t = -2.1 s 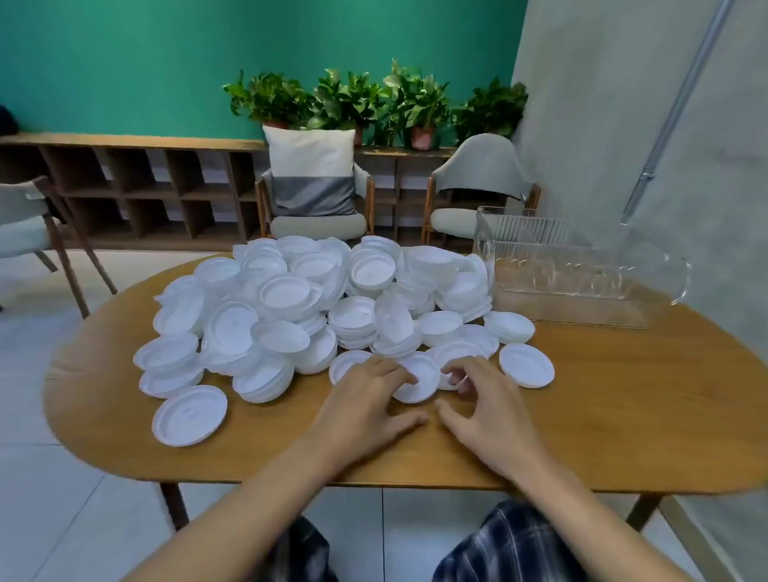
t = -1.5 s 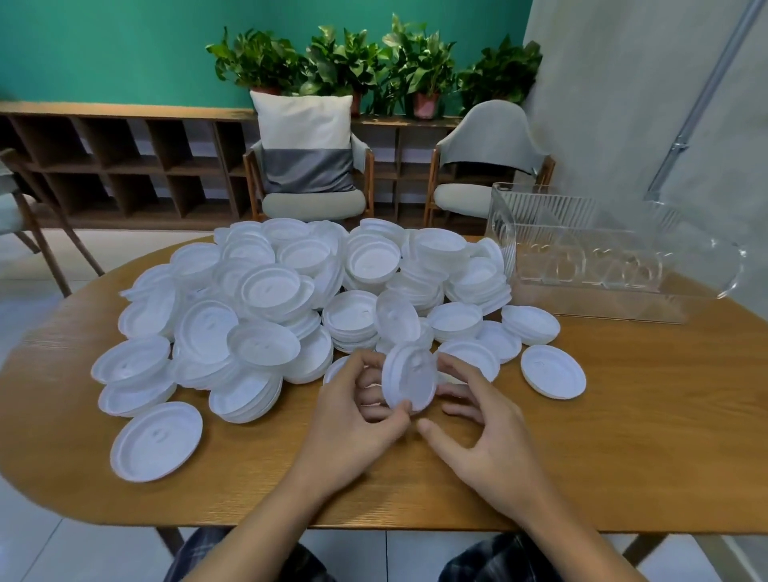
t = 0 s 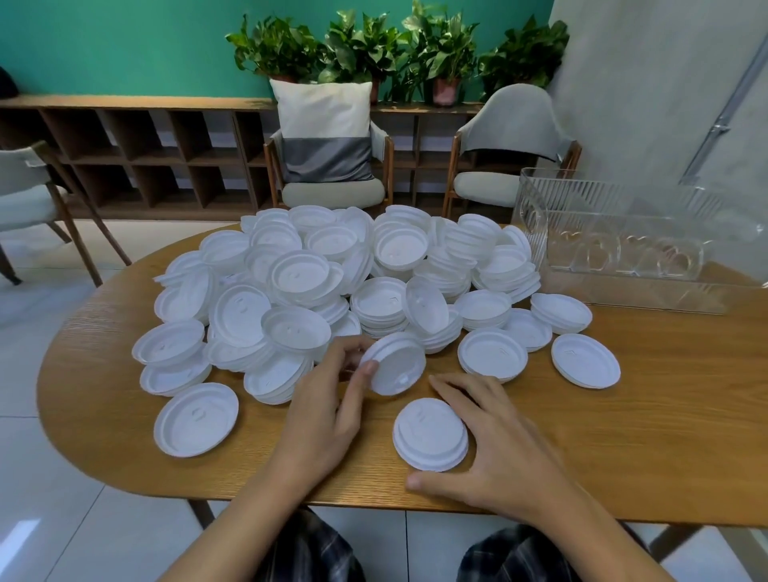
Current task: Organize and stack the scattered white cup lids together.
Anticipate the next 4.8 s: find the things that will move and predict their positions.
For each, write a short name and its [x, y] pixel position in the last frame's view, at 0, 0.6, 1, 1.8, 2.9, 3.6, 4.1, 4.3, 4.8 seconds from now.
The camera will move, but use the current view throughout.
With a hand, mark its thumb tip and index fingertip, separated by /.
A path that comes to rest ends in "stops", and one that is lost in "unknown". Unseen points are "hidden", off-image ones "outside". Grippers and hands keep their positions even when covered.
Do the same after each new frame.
white cup lid: [394, 362] [400, 395] [401, 392] [410, 399] [419, 392] [419, 392] hidden hidden hidden
white cup lid: [426, 305] [426, 305] [426, 305] [426, 305] [426, 305] [417, 331] [416, 380] [418, 380] [424, 383]
left hand: [371, 361]/[374, 350] [379, 362]/[393, 357] [428, 422]/[405, 355] [412, 427]/[404, 344] [401, 341]/[423, 313] [412, 334]/[404, 310] [415, 367]/[409, 339] [443, 410]/[414, 354] [429, 415]/[420, 336]
right hand: [408, 488]/[425, 369] [402, 441]/[420, 351] [408, 436]/[425, 355] [407, 446]/[421, 368] [413, 430]/[415, 372] [415, 421]/[433, 352] [414, 424]/[430, 348] [419, 428]/[432, 352] [420, 426]/[435, 350]

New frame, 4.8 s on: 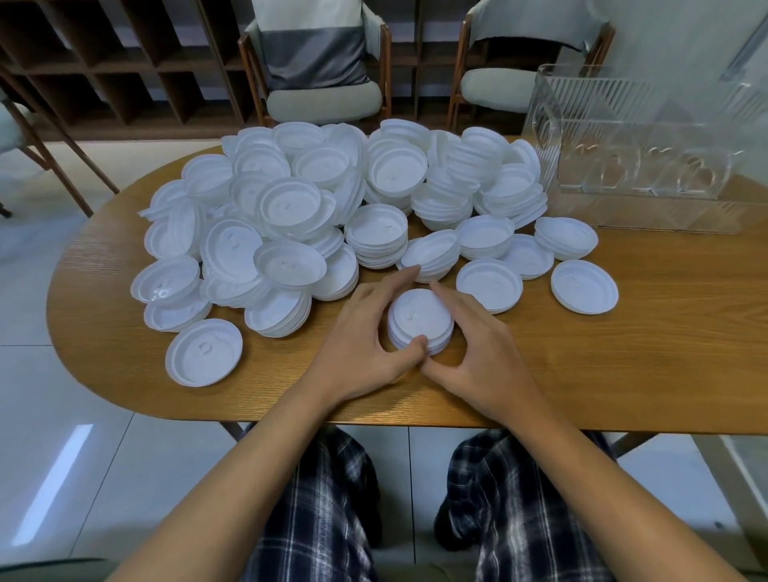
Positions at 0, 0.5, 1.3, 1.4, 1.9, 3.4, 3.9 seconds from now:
white cup lid: [420, 317] [418, 320] [448, 324] [448, 324] [448, 324] hidden hidden
white cup lid: [430, 252] [430, 252] [430, 252] [430, 252] [439, 254] [447, 324] [449, 326]
left hand: [425, 345]/[417, 269] [418, 348]/[415, 270] [413, 312]/[413, 283] [410, 296]/[416, 273] [434, 277]/[429, 251] [449, 346]/[442, 290] [466, 358]/[440, 303]
right hand: [417, 354]/[433, 282] [416, 354]/[430, 283] [429, 358]/[446, 293] [442, 356]/[457, 289] [443, 352]/[465, 290] [440, 357]/[459, 291] [436, 369]/[463, 288]

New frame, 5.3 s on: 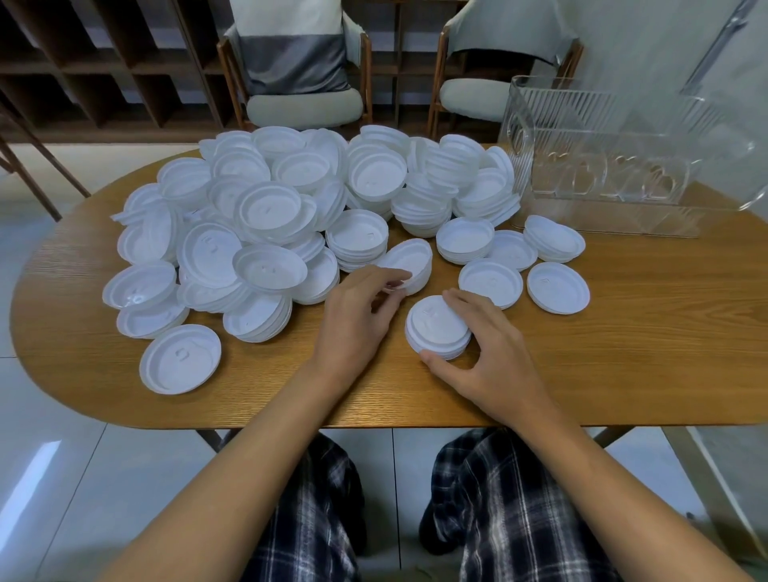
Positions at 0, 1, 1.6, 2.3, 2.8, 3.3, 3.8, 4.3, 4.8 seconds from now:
white cup lid: [406, 263] [426, 315] [430, 323] [436, 324] [436, 324] [436, 324] hidden hidden hidden
white cup lid: hidden [406, 277] [406, 277] [406, 277] [405, 283] [403, 275] [428, 305] [433, 318] [435, 319]
left hand: [399, 292]/[401, 274] [438, 342]/[414, 285] [443, 352]/[420, 297] [392, 300]/[404, 284] [396, 307]/[402, 284] [383, 288]/[380, 245] [403, 301]/[414, 277] [443, 341]/[430, 290] [446, 341]/[431, 289]
right hand: [424, 354]/[445, 294] [421, 357]/[442, 286] [417, 369]/[442, 288] [417, 367]/[445, 289] [422, 358]/[450, 285] [421, 354]/[452, 278] [419, 355]/[454, 271] [422, 354]/[454, 279] [422, 353]/[459, 279]

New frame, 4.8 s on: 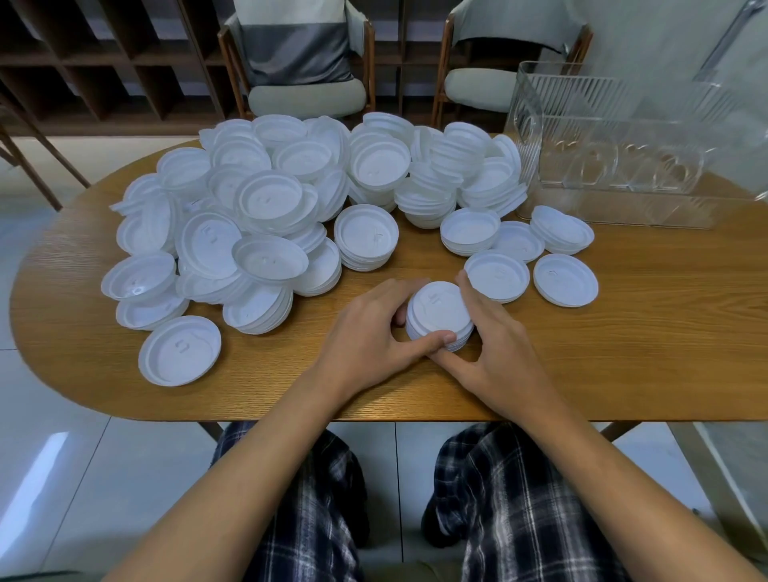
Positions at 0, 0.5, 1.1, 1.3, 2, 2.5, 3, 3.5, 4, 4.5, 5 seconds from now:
white cup lid: [366, 232] [366, 232] [368, 229] [371, 231] [384, 253] [420, 298] [424, 303] [423, 303] [432, 300] stops
left hand: [450, 333]/[435, 280] [422, 294]/[414, 272] [369, 265]/[381, 250] [374, 265]/[381, 253] [371, 263]/[346, 221] [407, 294]/[396, 274] [441, 330]/[410, 279] [439, 329]/[408, 284] [397, 286]/[396, 270] [379, 292]/[380, 284] [378, 281]/[379, 258]
right hand: [426, 345]/[463, 270] [423, 342]/[462, 272] [424, 346]/[449, 279] [422, 345]/[444, 280] [412, 336]/[431, 265] [408, 339]/[442, 252] [414, 341]/[437, 270] [412, 341]/[438, 265] [414, 336]/[449, 261] [417, 336]/[440, 264] [414, 332]/[440, 264]

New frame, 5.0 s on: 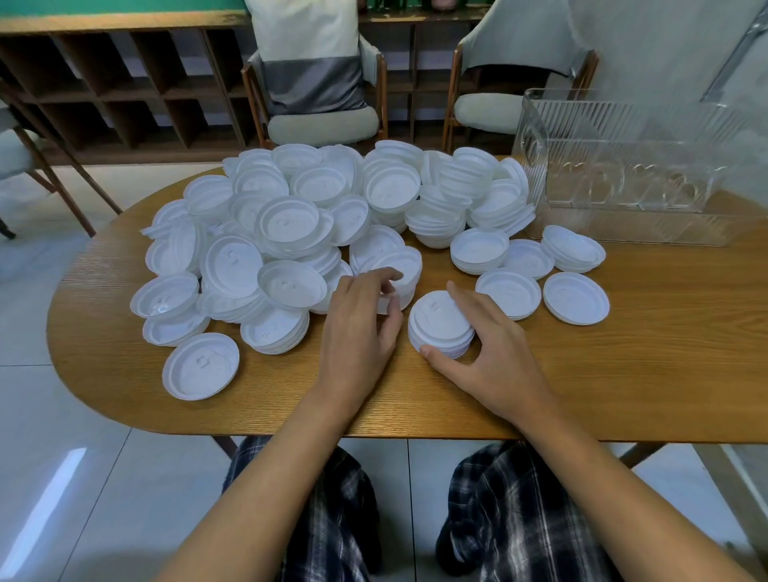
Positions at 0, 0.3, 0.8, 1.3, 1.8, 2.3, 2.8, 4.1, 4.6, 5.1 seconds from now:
white cup lid: [395, 271] [413, 277] [436, 317] [434, 316] [434, 318] [445, 313] [445, 313] hidden hidden hidden
white cup lid: hidden hidden [385, 278] [385, 278] [385, 278] [387, 285] [389, 275] [434, 313] stops
left hand: [389, 300]/[390, 278] [399, 296]/[400, 261] [403, 301]/[418, 281] [441, 340]/[421, 280] [437, 347]/[426, 281] [396, 313]/[394, 289] [392, 302]/[399, 285] [417, 335]/[424, 276] [449, 340]/[422, 290] [448, 339]/[423, 290]
right hand: [425, 350]/[450, 283] [424, 348]/[457, 271] [420, 357]/[438, 280] [424, 355]/[445, 279] [425, 354]/[451, 283] [430, 348]/[465, 276] [425, 342]/[457, 278] [423, 346]/[437, 281] [424, 351]/[443, 280] [420, 353]/[446, 278]

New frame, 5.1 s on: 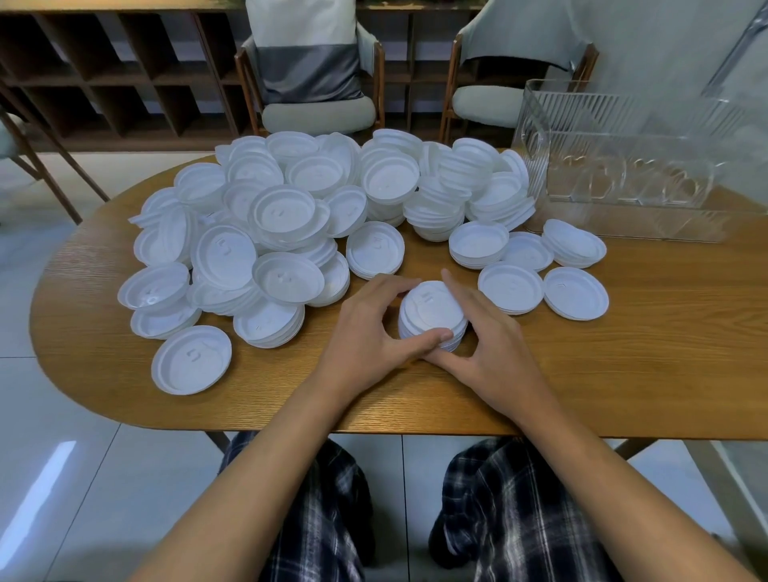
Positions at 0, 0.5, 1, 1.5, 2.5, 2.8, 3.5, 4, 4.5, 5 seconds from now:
white cup lid: [374, 248] [374, 248] [392, 270] [394, 268] [433, 303] [434, 306] [434, 312] [447, 306] stops
left hand: [446, 333]/[422, 283] [391, 288]/[392, 262] [387, 306]/[391, 293] [394, 288]/[391, 275] [420, 303]/[419, 279] [432, 330]/[425, 268] [447, 329]/[424, 289] [394, 307]/[390, 292] [399, 306]/[389, 303] [402, 293]/[381, 292]
right hand: [418, 348]/[445, 271] [424, 343]/[454, 271] [430, 335]/[468, 268] [430, 324]/[464, 269] [421, 342]/[441, 269] [424, 341]/[440, 273] [415, 350]/[445, 270] [428, 340]/[462, 264] [428, 340]/[454, 269] [427, 333]/[453, 270]

